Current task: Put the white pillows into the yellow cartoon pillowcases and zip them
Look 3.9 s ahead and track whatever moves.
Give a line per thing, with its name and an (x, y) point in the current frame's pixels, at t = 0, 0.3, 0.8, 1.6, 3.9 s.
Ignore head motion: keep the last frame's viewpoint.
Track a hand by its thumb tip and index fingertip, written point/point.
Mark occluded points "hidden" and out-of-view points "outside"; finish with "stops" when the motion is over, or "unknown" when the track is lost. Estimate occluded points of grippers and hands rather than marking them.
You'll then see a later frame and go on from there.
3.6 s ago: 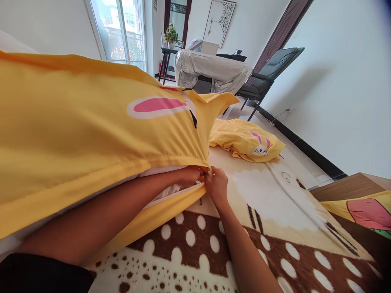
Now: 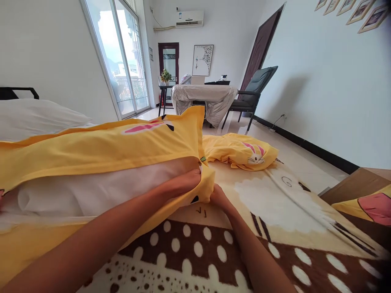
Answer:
yellow cartoon pillowcase with white pillow inside: (110, 179) (120, 189) (128, 166) (173, 198) (140, 99)
right hand: (203, 188)/(201, 187) (212, 173)/(204, 180) (183, 197)/(175, 192) outside/(120, 281) outside

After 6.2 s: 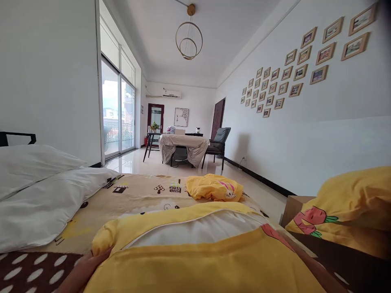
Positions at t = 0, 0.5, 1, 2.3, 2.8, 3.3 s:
yellow cartoon pillowcase with white pillow inside: hidden (147, 222) (159, 219) (151, 218) (149, 221) (143, 232)

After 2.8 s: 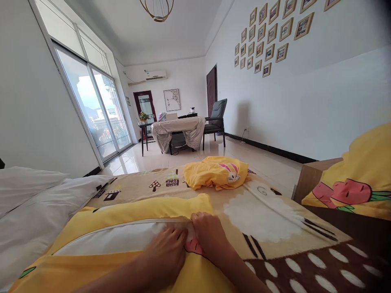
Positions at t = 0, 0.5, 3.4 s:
yellow cartoon pillowcase with white pillow inside: (125, 247) (121, 261) (129, 281)
right hand: (200, 223)/(195, 225) (198, 216)/(194, 216) (201, 210)/(198, 206)

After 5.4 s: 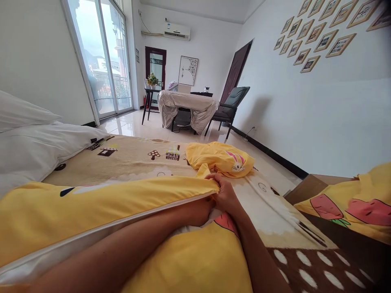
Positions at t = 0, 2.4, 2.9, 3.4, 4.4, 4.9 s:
yellow cartoon pillowcase with white pillow inside: (122, 232) (130, 234) (136, 230) (135, 225) (130, 225) (131, 230)
right hand: (210, 191)/(204, 180) (216, 188)/(209, 181) (217, 188)/(209, 180) (219, 187)/(210, 181) (218, 188)/(213, 185) (215, 189)/(211, 186)

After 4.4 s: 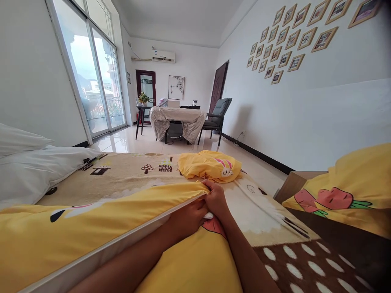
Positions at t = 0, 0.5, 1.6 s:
yellow cartoon pillowcase with white pillow inside: (122, 238) (122, 241) (121, 246)

